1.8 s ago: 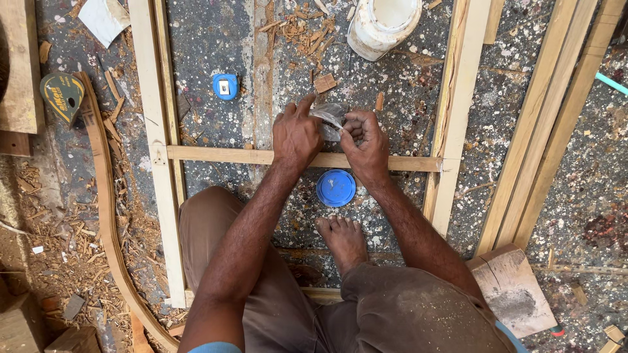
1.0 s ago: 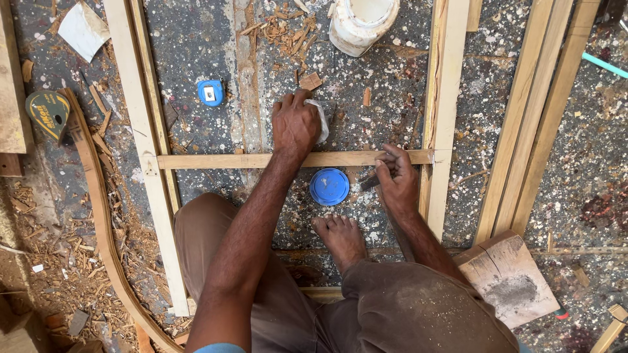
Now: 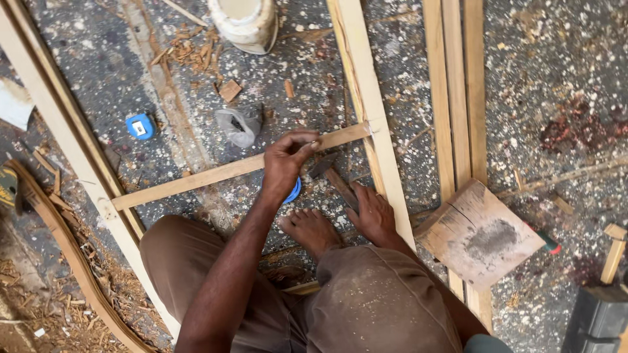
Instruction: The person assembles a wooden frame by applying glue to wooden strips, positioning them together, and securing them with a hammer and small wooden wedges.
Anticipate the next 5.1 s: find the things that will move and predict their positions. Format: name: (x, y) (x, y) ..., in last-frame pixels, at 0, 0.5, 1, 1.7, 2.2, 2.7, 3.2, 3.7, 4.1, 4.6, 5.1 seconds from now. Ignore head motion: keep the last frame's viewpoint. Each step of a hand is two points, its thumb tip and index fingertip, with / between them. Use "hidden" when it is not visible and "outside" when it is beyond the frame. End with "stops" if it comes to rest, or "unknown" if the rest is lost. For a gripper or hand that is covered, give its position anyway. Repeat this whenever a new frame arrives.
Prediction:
wooden-handled hammer: (342, 188) (348, 201) (354, 210) (381, 214) (406, 208) (410, 205) (409, 204) (412, 197) (400, 172) stops
small metal nail: (318, 143) (367, 130) (369, 132) (370, 136) (369, 137) (368, 136) (367, 136) (368, 137) hidden hidden hidden
left hand: (315, 147)/(316, 142) (366, 132)/(366, 131) (368, 130)/(368, 133) (367, 131)/(368, 135) (368, 132)/(368, 136) (366, 134)/(367, 137) (366, 134)/(367, 137) (366, 137)/(368, 138) (368, 140)/(368, 125) stops
right hand: (347, 212)/(355, 182) (352, 218)/(362, 199) (360, 229)/(369, 211) (381, 239)/(389, 224) (397, 227)/(408, 215) (400, 222)/(412, 209) (399, 222)/(411, 209) (401, 208)/(421, 195) (399, 185)/(409, 168) stops

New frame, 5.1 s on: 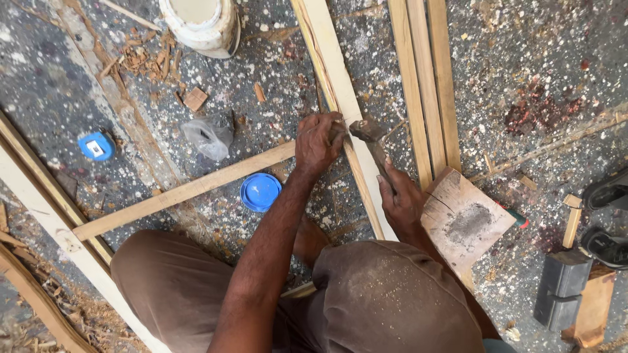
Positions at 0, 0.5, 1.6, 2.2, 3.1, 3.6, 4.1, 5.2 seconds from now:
wooden-handled hammer: (378, 157) (395, 137) (377, 101) (386, 88) stops
left hand: (341, 133)/(339, 112) (339, 127)/(339, 114) (299, 186)/(306, 178) (153, 255)/(133, 247) (136, 289)/(120, 278) (132, 259)/(112, 252) (146, 268)/(125, 263) outside
right hand: (378, 174)/(383, 159) (389, 162)/(406, 137) (390, 126)/(400, 111) (284, 117)/(283, 108) (268, 223)/(267, 215) unknown

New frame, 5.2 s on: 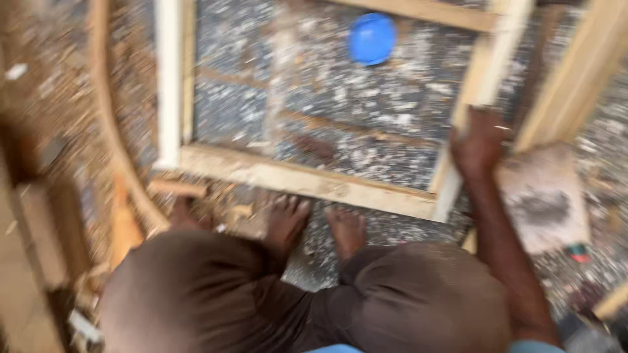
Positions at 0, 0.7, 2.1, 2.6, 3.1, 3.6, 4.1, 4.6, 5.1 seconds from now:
wooden-handled hammer: (540, 64) (540, 64) (540, 64) (540, 64) (540, 64) (540, 64) (562, 78) (532, 88) (538, 99)
wooden frame with crossbar: (378, 5) (378, 5) outside outside outside outside outside stops
short reddish wooden strip: (179, 187) (202, 190) (481, 47) (490, 42) (490, 41) (488, 37) stops
left hand: (214, 200)/(201, 182) (210, 188)/(204, 172) (474, 63)/(477, 39) (485, 55)/(485, 40) (486, 55)/(484, 41) (498, 16)/outside (489, 26)/outside (488, 29)/(498, 5) (488, 29)/(499, 5)
right hand: (454, 128)/(474, 107) (479, 162)/(505, 140) (460, 149)/(509, 127) (458, 148)/(510, 127) (455, 151)/(504, 132) (552, 85)/(596, 64) (561, 67)/(576, 60) (532, 91)/(559, 70) (530, 97)/(557, 78)

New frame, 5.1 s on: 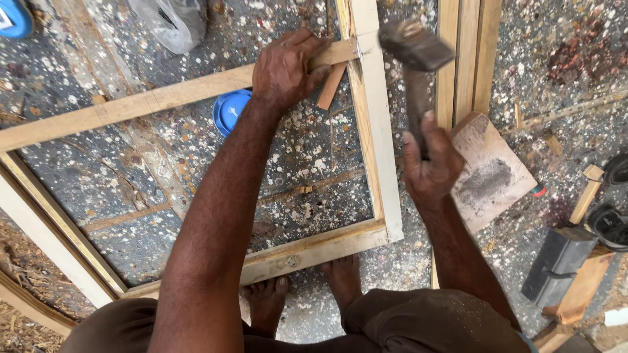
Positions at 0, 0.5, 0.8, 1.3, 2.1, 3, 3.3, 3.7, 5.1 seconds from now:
wooden-handled hammer: (417, 98) (381, 92) (412, 100) (385, 91) (378, 94) (377, 81) (377, 88) (367, 94) (386, 92)
wooden frame with crossbar: (175, 94) (172, 96) (169, 91) (166, 96) (161, 99) (156, 96) (155, 97) (157, 97) (152, 94)
right hand: (403, 132)/(417, 109) (392, 126)/(399, 104) (400, 133)/(409, 116) (389, 123)/(398, 102) (390, 121)/(398, 95) (388, 122)/(395, 98) (389, 122)/(399, 96) (379, 128)/(387, 102) (391, 131)/(402, 103)

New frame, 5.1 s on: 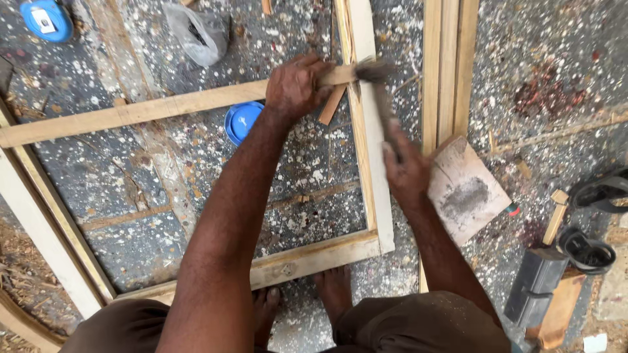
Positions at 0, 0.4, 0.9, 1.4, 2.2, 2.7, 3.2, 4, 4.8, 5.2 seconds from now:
wooden-handled hammer: (384, 108) (373, 108) (402, 104) (417, 113) stops
small plastic bag of nails: (198, 34) (198, 34) (198, 34) (198, 34) (198, 34) (198, 34) (198, 34) (198, 34) (202, 17) (200, 13)
wooden frame with crossbar: (178, 105) (174, 102) (181, 99) (177, 98) (181, 85) (183, 93) (181, 94) (176, 95) (186, 91) (186, 91)
short reddish wooden strip: (334, 102) (334, 102) (334, 102) (338, 99) (331, 85) (343, 80) (338, 84) (331, 89) (330, 84) (330, 84)
left hand: (329, 89)/(329, 66) (329, 87)/(329, 63) (328, 85)/(330, 64) (340, 94)/(337, 86) (340, 102)/(339, 89) (338, 87)/(340, 64) (339, 90)/(342, 71) (337, 110)/(317, 94) outside (183, 17)/(176, 14)
right hand: (387, 147)/(397, 123) (384, 142)/(392, 121) (392, 138)/(408, 113) (366, 171)/(398, 135) (362, 173)/(389, 122) (361, 175)/(387, 126) (360, 176)/(385, 128) (354, 172)/(377, 127) (354, 166)/(373, 126) (355, 164)/(373, 125)

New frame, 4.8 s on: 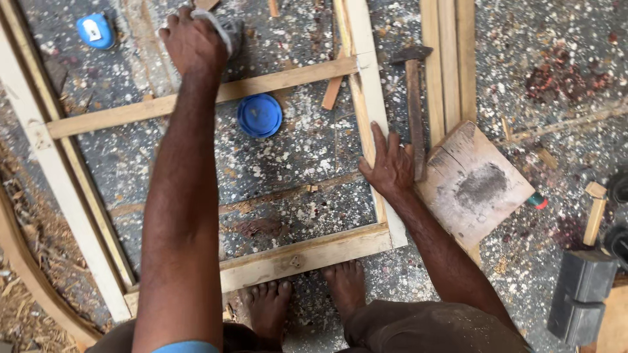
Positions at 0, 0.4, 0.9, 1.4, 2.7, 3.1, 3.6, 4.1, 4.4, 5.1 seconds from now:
wooden-handled hammer: (414, 102) (414, 102) (414, 102) (414, 102) (420, 96) (421, 93) (427, 89) (397, 73) (380, 75) (383, 73)
left hand: (200, 17)/(195, 12) (210, 40)/(206, 39) (227, 43)/(214, 41) (205, 43)/(204, 43) (352, 57)/(353, 57) (350, 59)/(352, 62) (351, 58)/(351, 62) (353, 65)/(347, 50) (351, 66)/(341, 43) (349, 68)/(339, 45)
right hand: (362, 163)/(378, 122) (363, 161)/(377, 121) (364, 161)/(377, 123) (363, 161)/(376, 123) (403, 142)/(429, 108) (407, 138)/(436, 103) (413, 135)/(429, 109) (409, 110)/(419, 81) (407, 111)/(400, 88) (406, 104)/(397, 82)

